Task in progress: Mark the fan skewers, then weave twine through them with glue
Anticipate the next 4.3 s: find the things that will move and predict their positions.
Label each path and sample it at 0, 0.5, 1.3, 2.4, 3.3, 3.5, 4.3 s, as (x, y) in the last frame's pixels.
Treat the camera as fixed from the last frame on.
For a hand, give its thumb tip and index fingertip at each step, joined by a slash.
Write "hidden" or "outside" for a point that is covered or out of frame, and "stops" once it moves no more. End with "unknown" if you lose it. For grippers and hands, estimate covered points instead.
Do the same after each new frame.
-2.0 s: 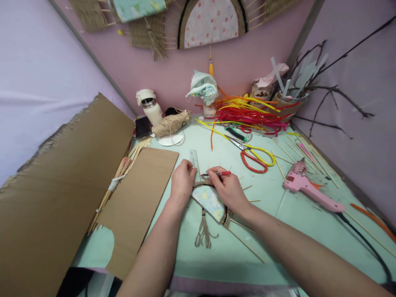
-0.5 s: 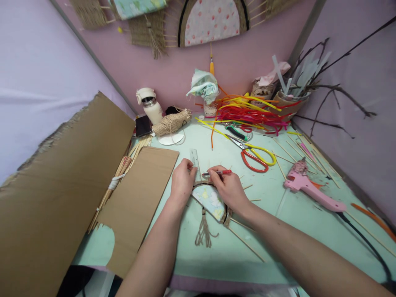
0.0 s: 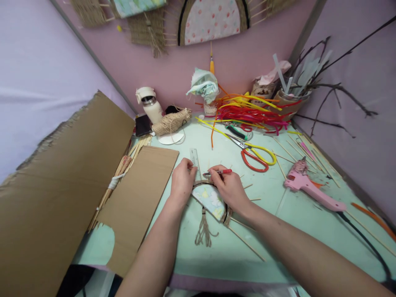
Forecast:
red marker pen: (219, 172) (226, 166) (210, 177) (220, 176) (216, 174) stops
clear plastic ruler: (195, 163) (192, 161) (186, 163) (187, 163) (190, 163) stops
left hand: (194, 168)/(193, 167) (192, 165)/(190, 165) (186, 164)/(185, 165) (189, 166)/(189, 166) stops
right hand: (212, 170)/(208, 175) (220, 162)/(216, 165) (203, 206)/(204, 188) (210, 173)/(204, 172) stops

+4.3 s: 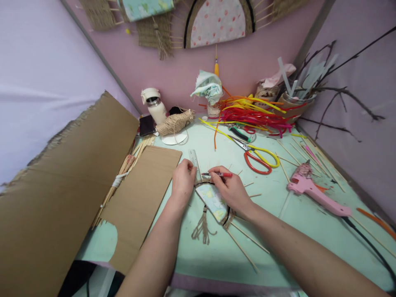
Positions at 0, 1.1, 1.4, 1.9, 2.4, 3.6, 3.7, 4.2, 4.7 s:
red marker pen: (218, 174) (219, 174) (218, 174) (219, 175) (219, 174) (219, 174) (219, 174) (220, 174) (213, 181)
right hand: (213, 172)/(209, 174) (212, 173)/(208, 174) (213, 173)/(209, 174) (212, 173)/(208, 174) (212, 173)/(208, 174) (213, 173)/(209, 174) (213, 172)/(209, 175) (214, 172)/(210, 174) (211, 206)/(205, 190)

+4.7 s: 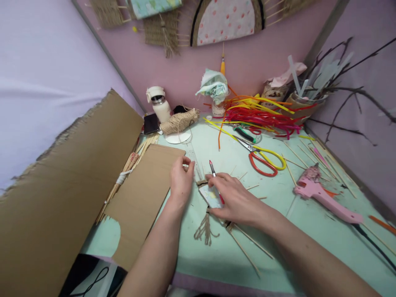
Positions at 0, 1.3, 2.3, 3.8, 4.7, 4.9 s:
red marker pen: (217, 181) (225, 174) stops
clear plastic ruler: (192, 163) (199, 162) stops
semicircular fan with skewers and tassel: (213, 198) (218, 205) stops
left hand: (192, 162)/(190, 164) (198, 166)/(198, 167) stops
right hand: (214, 207)/(208, 190) (217, 173)/(212, 170) (219, 170)/(218, 174) stops

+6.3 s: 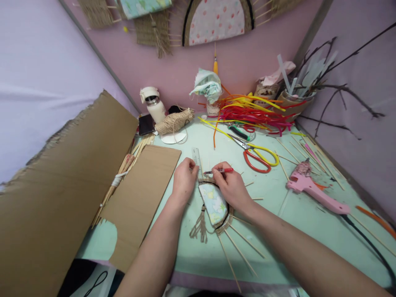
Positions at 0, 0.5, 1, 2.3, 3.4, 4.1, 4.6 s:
red marker pen: (220, 171) (219, 171) (220, 171) (210, 180) (211, 179) (225, 170) (211, 167)
right hand: (213, 169)/(213, 174) (213, 169)/(213, 174) (214, 168)/(214, 173) (200, 206)/(201, 180) (199, 203)/(202, 179) (214, 172)/(209, 172) (204, 167)/(199, 167)

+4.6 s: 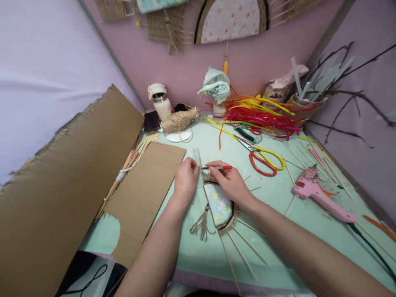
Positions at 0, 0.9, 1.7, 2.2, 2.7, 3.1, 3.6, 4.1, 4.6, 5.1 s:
right hand: (210, 167)/(205, 167) (213, 167)/(208, 166) (214, 167)/(209, 171) (214, 167)/(210, 172) (214, 167)/(210, 173) (213, 167)/(210, 174) stops

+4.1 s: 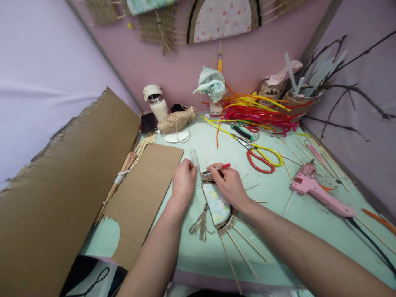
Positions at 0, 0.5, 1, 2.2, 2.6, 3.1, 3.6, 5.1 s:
red marker pen: (217, 168) (217, 168) (217, 169) (225, 163) (233, 187) (224, 186) (226, 184) (231, 185)
clear plastic ruler: (194, 164) (194, 164) (194, 164) (193, 163) (183, 159) (183, 156) (178, 152) (198, 161)
semicircular fan with skewers and tassel: (217, 204) (217, 204) (217, 204) (217, 204) (215, 201) (208, 199) (211, 197) (216, 201)
left hand: (195, 168)/(194, 169) (195, 168)/(195, 169) (195, 168)/(195, 170) (194, 165)/(193, 167) (182, 156)/(178, 159) (182, 156)/(178, 160) (180, 156)/(176, 160) (199, 167)/(199, 168)
right hand: (211, 167)/(208, 174) (211, 167)/(207, 175) (211, 167)/(209, 176) (218, 160)/(212, 160) (215, 208)/(223, 194) (223, 212)/(213, 200) (227, 207)/(218, 200) (227, 203)/(219, 187)

